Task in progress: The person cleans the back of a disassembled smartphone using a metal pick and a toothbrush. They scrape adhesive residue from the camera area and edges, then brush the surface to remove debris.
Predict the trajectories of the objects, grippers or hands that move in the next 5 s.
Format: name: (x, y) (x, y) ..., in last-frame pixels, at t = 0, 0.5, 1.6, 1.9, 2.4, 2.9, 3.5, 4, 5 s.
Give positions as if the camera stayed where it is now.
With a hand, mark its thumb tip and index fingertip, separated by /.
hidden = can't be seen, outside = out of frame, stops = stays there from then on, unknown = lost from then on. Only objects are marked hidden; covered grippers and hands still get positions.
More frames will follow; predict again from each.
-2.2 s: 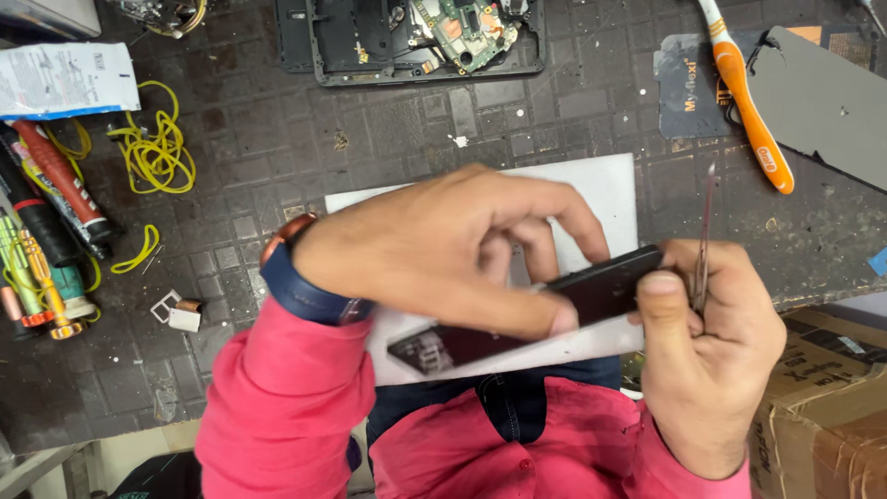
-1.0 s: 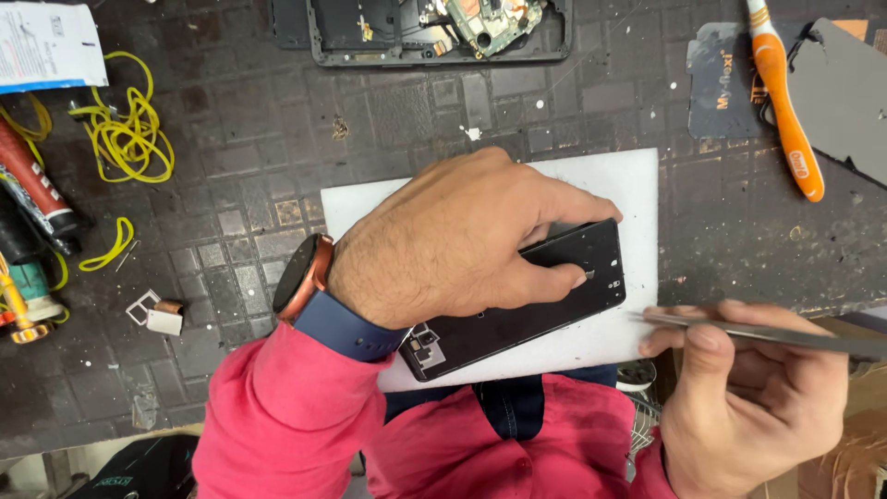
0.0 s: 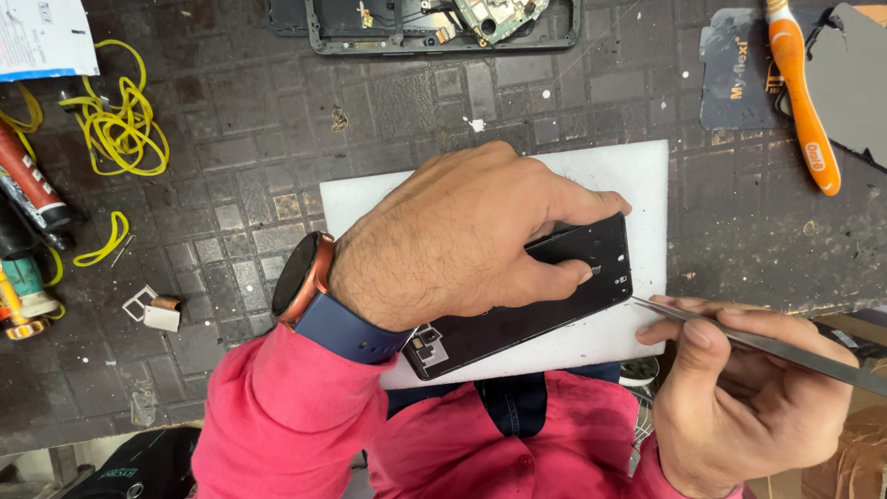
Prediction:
metal tweezers (pick): (759, 342) (754, 316) (754, 336) (746, 330) (749, 328) (748, 319) (776, 317) (668, 377) (742, 354)
right hand: (697, 309)/(736, 323) (696, 285)/(714, 295) (682, 302)/(699, 306) (689, 300)/(712, 304) (695, 300)/(721, 304) (670, 301)/(681, 300) (707, 312)/(725, 306) (614, 332)/(620, 299) (669, 296)/(687, 288)

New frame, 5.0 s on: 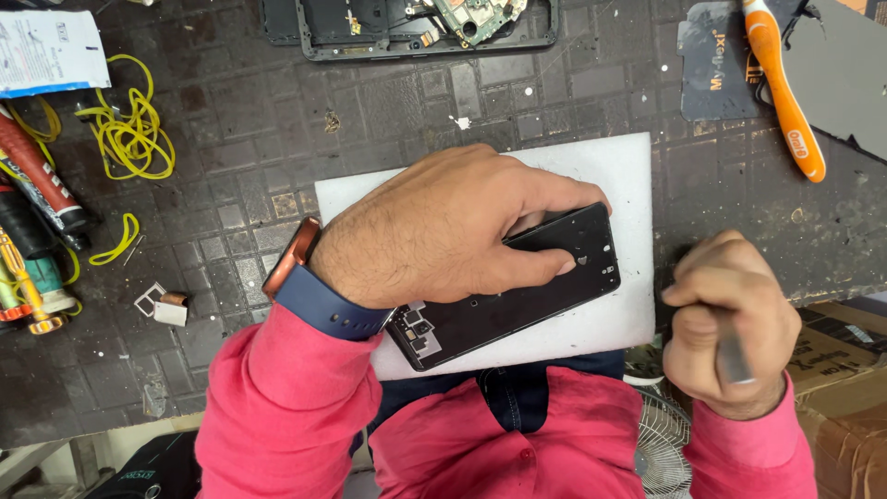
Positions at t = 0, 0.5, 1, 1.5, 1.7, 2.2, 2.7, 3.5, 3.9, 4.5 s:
black disassembled smartphone: (502, 290) (499, 289) (501, 291) (501, 290) (502, 290) (514, 283) (522, 292) (514, 290) stops
metal tweezers (pick): (729, 340) (611, 360) (594, 346) (698, 353) (749, 343) (806, 318) (739, 379) (658, 420) (635, 422) (619, 396)
left hand: (562, 267)/(601, 201) (560, 264)/(598, 208) (565, 268)/(600, 210) (560, 268)/(593, 202) (561, 268)/(590, 200) (565, 240)/(580, 175) (560, 198)/(530, 155) (550, 200)/(520, 169) stops
right hand: (657, 286)/(673, 276) (605, 321)/(602, 297) (619, 324)/(602, 287) (668, 317)/(685, 293) (734, 344)/(733, 322) (765, 321)/(738, 311) (660, 344)/(712, 337) (599, 381)/(630, 373) (588, 377)/(623, 383) (575, 344)/(614, 360)

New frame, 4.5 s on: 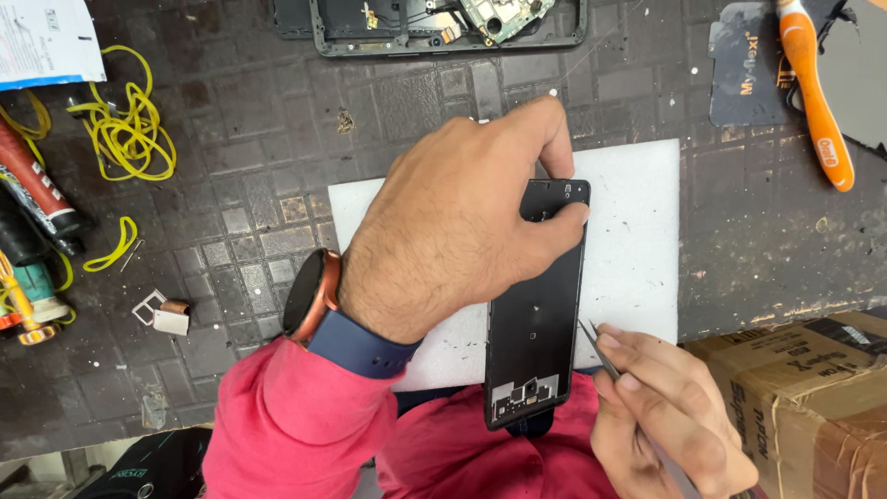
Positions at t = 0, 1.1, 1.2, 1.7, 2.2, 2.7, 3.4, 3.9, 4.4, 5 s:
black disassembled smartphone: (535, 302) (543, 302) (542, 303) (545, 303) (541, 307) (536, 307) (519, 337) (497, 339) (491, 345) (555, 332)
metal tweezers (pick): (640, 413) (681, 314) (673, 316) (658, 320) (657, 323) (661, 326) (791, 289) (653, 329) (614, 330) (763, 308)
left hand: (582, 207)/(550, 169) (581, 209)/(555, 170) (581, 209)/(556, 169) (574, 217)/(549, 171) (575, 215)/(549, 172) (574, 213)/(548, 169) (577, 272)/(571, 219) (568, 289)/(575, 242) (567, 297)/(571, 248) (622, 227)/(615, 179)
right hand: (593, 356)/(637, 375) (612, 238)/(660, 259) (608, 238)/(655, 265) (606, 234)/(645, 274) (603, 235)/(646, 283) (603, 236)/(646, 283) (722, 275)/(722, 272) (612, 307)/(611, 281) (610, 319)/(595, 290) (718, 277)/(701, 278)

